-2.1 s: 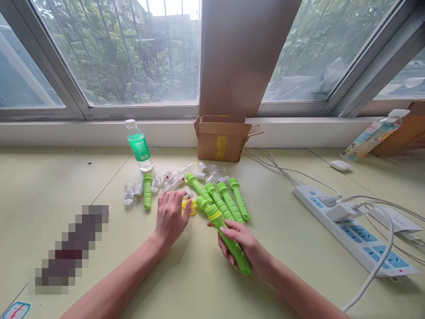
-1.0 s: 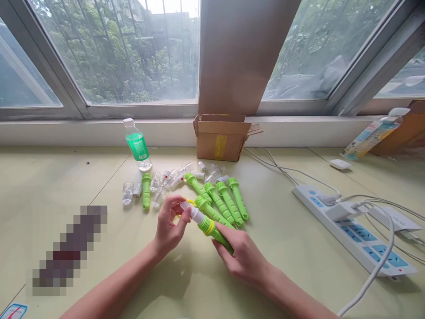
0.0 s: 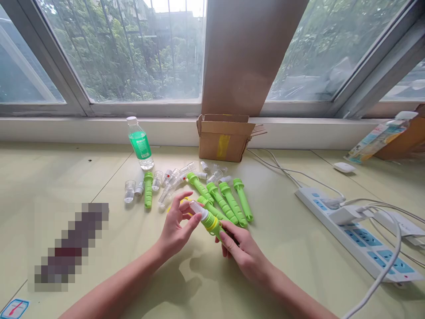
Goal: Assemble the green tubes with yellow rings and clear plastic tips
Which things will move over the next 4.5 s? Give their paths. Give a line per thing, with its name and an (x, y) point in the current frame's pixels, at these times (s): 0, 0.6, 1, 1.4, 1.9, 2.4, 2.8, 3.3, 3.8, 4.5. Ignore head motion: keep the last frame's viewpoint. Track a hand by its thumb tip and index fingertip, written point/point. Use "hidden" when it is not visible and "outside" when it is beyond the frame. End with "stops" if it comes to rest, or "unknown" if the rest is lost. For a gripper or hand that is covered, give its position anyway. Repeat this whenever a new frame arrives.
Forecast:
clear plastic tip: (165, 198) (170, 190) (175, 190) (166, 192) (190, 216) stops
left hand: (198, 214)/(193, 196) (180, 203)/(175, 198) (181, 200)/(183, 190) (163, 191)/(159, 183) (194, 213)/(193, 205) (195, 211)/(190, 204) stops
right hand: (219, 234)/(216, 239) (222, 232)/(217, 236) (221, 232)/(216, 235) (219, 239)/(213, 231) (217, 242)/(206, 232) (220, 239)/(214, 219) (223, 235)/(218, 226) (223, 236)/(218, 230) (222, 237)/(217, 229) (222, 238)/(221, 235)

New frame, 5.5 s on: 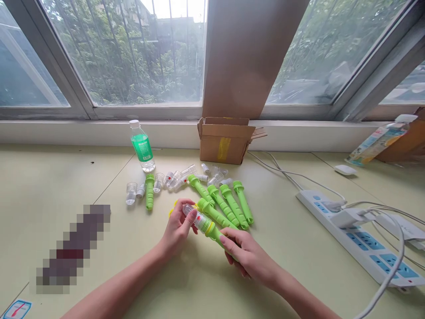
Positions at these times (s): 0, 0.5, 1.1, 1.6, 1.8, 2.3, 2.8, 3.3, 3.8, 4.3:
green tube with yellow ring: (223, 241) (225, 231) (227, 235) (218, 240) (217, 243) (220, 238) (214, 244) (216, 240) (212, 244) (216, 240)
clear plastic tip: (195, 217) (197, 212) (195, 218) (196, 238) (198, 239) (198, 237) (199, 241) (199, 239) (198, 239) (196, 239)
left hand: (196, 211)/(195, 207) (198, 209)/(199, 211) (197, 212)/(199, 213) (202, 216)/(203, 227) (201, 221)/(203, 221) (203, 217)/(203, 230) (201, 222)/(197, 234) (206, 222)/(205, 226) (202, 224)/(202, 227) (204, 217)/(204, 231)
right hand: (220, 237)/(218, 250) (223, 236)/(222, 228) (224, 239)/(221, 233) (227, 242)/(217, 234) (220, 249)/(215, 239) (229, 239)/(215, 232) (218, 251)/(214, 245) (223, 241)/(214, 235) (217, 250)/(212, 240) (220, 241)/(216, 233)

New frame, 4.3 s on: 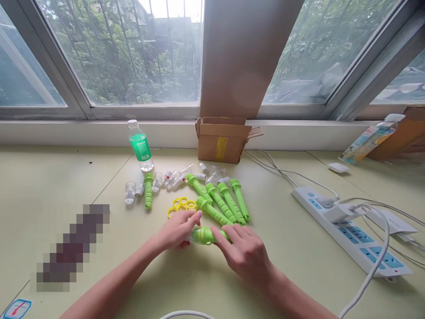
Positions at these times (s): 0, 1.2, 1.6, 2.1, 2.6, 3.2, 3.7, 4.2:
green tube with yellow ring: (214, 236) (210, 239) (214, 244) (223, 229) (267, 192) (268, 197) (275, 209) (275, 209)
clear plastic tip: (195, 235) (195, 238) (198, 229) (201, 218) (258, 178) (260, 182) (266, 183) (266, 183)
left hand: (203, 214)/(202, 228) (199, 215)/(197, 226) (201, 225)/(202, 222) (192, 220)/(195, 211) (193, 212)/(195, 207) (194, 211)/(195, 210) (192, 212)/(192, 213) (192, 208)/(196, 206)
right hand: (218, 238)/(214, 229) (218, 244)/(213, 236) (218, 251)/(216, 252) (223, 234)/(218, 221) (272, 208)/(264, 191) (264, 207)/(263, 198) (233, 226)/(223, 217) (222, 248)/(218, 253)

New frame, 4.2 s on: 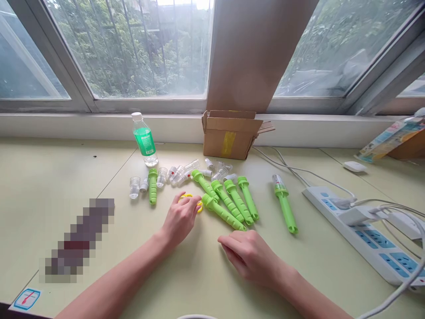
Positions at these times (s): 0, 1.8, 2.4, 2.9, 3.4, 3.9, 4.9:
left hand: (198, 206)/(202, 203) (202, 207)/(203, 202) (201, 209)/(201, 209) (199, 207)/(203, 199) (200, 208)/(201, 200) (203, 209)/(201, 201) (204, 213)/(200, 214)

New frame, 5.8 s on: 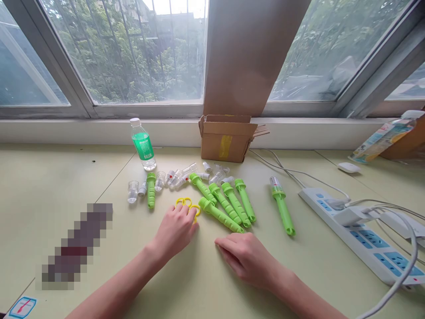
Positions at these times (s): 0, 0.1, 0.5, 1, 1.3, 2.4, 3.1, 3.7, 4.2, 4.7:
left hand: (195, 221)/(196, 217) (194, 220)/(199, 213) (191, 217)/(203, 209) (195, 215)/(202, 208) (196, 215)/(202, 209) (196, 215)/(203, 208) (195, 214)/(202, 210) (197, 215)/(200, 215) (194, 216)/(204, 205) (197, 218)/(203, 214)

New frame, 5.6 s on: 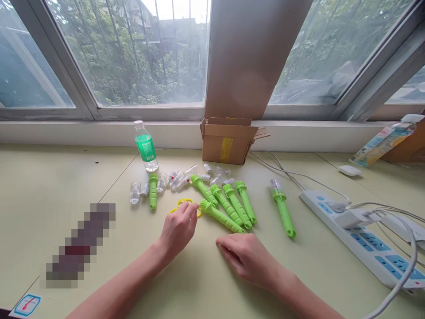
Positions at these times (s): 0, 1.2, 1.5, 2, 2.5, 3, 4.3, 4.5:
green ribbed tube: (222, 218) (222, 218) (222, 218) (222, 218) (220, 222) (219, 225) stops
yellow plastic ring: hidden (180, 215) (181, 218) (191, 212) (189, 211) (192, 205) (196, 211) (197, 211)
left hand: (194, 212)/(199, 210) (188, 199)/(185, 204) (188, 200)/(186, 201) (195, 216)/(203, 211) (198, 212)/(201, 212) (192, 208)/(193, 209) (198, 208)/(195, 207) (199, 210)/(198, 208)
right hand: (227, 250)/(227, 257) (225, 248)/(224, 255) (226, 249)/(220, 251) (234, 233)/(223, 221) (232, 236)/(223, 218) (232, 242)/(222, 222) (236, 241)/(222, 223) (237, 240)/(222, 223)

